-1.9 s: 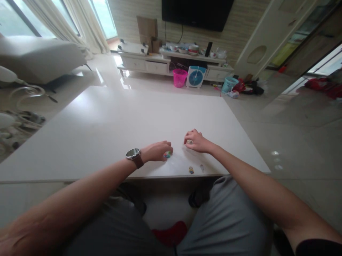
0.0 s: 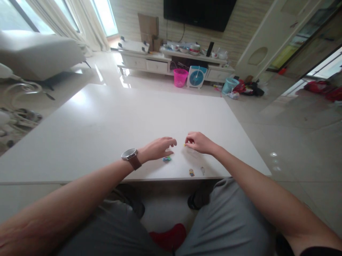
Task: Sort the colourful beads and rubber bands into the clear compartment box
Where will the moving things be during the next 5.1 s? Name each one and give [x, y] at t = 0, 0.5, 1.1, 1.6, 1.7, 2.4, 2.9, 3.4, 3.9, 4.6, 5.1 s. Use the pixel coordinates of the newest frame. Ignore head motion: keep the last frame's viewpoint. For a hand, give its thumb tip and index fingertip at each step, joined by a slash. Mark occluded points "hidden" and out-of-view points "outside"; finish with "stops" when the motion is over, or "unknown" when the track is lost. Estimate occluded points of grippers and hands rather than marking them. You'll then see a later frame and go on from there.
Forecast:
bunch of green, blue and orange beads: [167, 159] [167, 159] [167, 159] [167, 159] [167, 159] [169, 156] [163, 156] [151, 144] [153, 144] hidden hidden
small yellow bead: [185, 145] [178, 146] [170, 151] [169, 152] hidden hidden hidden hidden hidden hidden hidden
left hand: [171, 152]/[175, 148] [179, 152]/[179, 150] [165, 150]/[169, 152] [166, 151]/[169, 153] [168, 154]/[169, 153] [168, 160]/[171, 159] [162, 157]/[164, 158] [149, 146]/[152, 144] [151, 146]/[156, 146] [159, 145]/[163, 143] [167, 146]/[166, 144]
right hand: [189, 144]/[189, 145] [178, 148]/[180, 150] [182, 145]/[180, 145] [184, 143]/[182, 144] [184, 142]/[183, 144] [185, 144]/[183, 146] [187, 145]/[186, 147] [189, 142]/[188, 144] [196, 137]/[195, 138] [192, 142]/[190, 143] [193, 139]/[191, 140]

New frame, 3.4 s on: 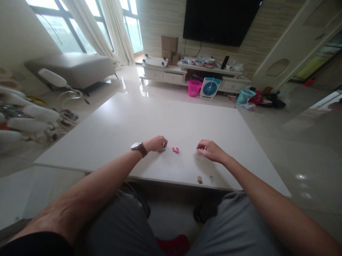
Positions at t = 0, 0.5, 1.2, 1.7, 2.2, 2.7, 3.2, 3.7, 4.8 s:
dark rubber band: hidden hidden hidden [202, 148] [188, 150] [186, 152] [172, 166] stops
left hand: [161, 151]/[164, 149] [163, 151]/[167, 151] [170, 150]/[174, 149] [178, 152]/[177, 150] [189, 153]/[189, 152] [185, 153]/[183, 156] [170, 165]/[169, 166] [172, 164]/[170, 164] [191, 155]/[189, 152]
right hand: [199, 150]/[198, 152] [207, 146]/[205, 147] [202, 151]/[200, 151] [203, 148]/[201, 149] [188, 151]/[188, 152] [194, 149]/[193, 149] [199, 150]/[200, 151] [199, 151]/[200, 151] [188, 153]/[188, 155]

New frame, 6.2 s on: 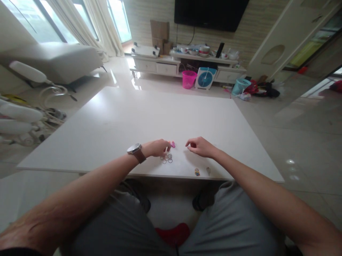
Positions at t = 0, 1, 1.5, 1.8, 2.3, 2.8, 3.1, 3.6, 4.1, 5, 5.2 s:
left hand: [165, 155]/[168, 153] [163, 158]/[167, 161] [166, 154]/[171, 155] stops
right hand: [189, 148]/[186, 148] [198, 144]/[196, 144] [199, 148]/[198, 146] stops

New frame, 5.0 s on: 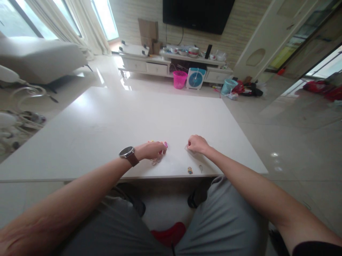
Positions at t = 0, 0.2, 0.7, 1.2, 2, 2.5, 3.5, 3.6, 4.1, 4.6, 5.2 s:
tan rubber band: hidden [187, 147] [184, 142] [173, 146] [154, 158] [154, 158] hidden hidden hidden hidden hidden
left hand: [160, 155]/[164, 156] [161, 154]/[164, 155] [172, 150]/[173, 148] [173, 148]/[171, 147] [157, 148]/[158, 150] [158, 150]/[161, 152] [175, 164]/[187, 155] [176, 163]/[187, 154] [176, 162]/[186, 154] [176, 162]/[184, 159] [176, 161]/[183, 158]
right hand: [190, 147]/[189, 147] [191, 147]/[189, 147] [185, 141]/[185, 142] [177, 144]/[177, 143] [193, 142]/[192, 142] [190, 147]/[188, 147] [189, 149]/[188, 148] [189, 149]/[188, 149] [189, 153]/[188, 152] stops

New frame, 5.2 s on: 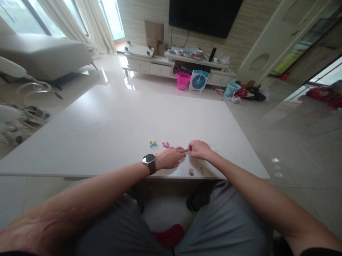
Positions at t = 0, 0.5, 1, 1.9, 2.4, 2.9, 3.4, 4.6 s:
clear plastic compartment box: [192, 154] [192, 154] [193, 154] [192, 152] [195, 149] [191, 147] [190, 147] [187, 146]
thin rubber band: hidden hidden [189, 151] [159, 157] [160, 158] hidden hidden hidden
yellow rubber band: hidden hidden hidden hidden hidden [194, 147] [193, 147] [187, 151]
left hand: [178, 162]/[185, 160] [178, 163]/[184, 161] [179, 163]/[185, 161] [156, 155]/[158, 155] [161, 152]/[164, 153] [165, 153]/[167, 154] stops
right hand: [193, 153]/[190, 151] [191, 153]/[191, 152] [191, 152]/[190, 152] [184, 144]/[186, 144] [198, 144]/[196, 145] [198, 147]/[196, 147] [195, 147]/[193, 146] [186, 151]/[188, 151]

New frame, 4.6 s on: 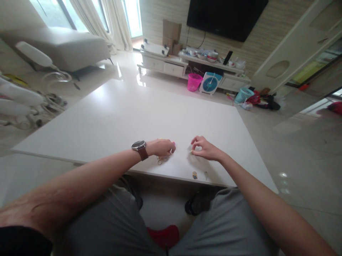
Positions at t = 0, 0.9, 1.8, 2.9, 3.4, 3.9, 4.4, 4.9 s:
small pale bead: hidden hidden hidden hidden hidden hidden [201, 151] [189, 152]
left hand: [170, 154]/[172, 155] [179, 165]/[189, 167] [174, 162]/[177, 165] [162, 158]/[171, 156] [164, 159]/[171, 156] [165, 158]/[171, 156] [167, 154]/[172, 153] [189, 157]/[188, 151]
right hand: [192, 152]/[193, 153] [190, 148]/[190, 147] [191, 149]/[190, 149] [203, 142]/[201, 143] [204, 155]/[202, 154] [204, 155]/[202, 154] [203, 154]/[203, 153] [189, 155]/[191, 152]

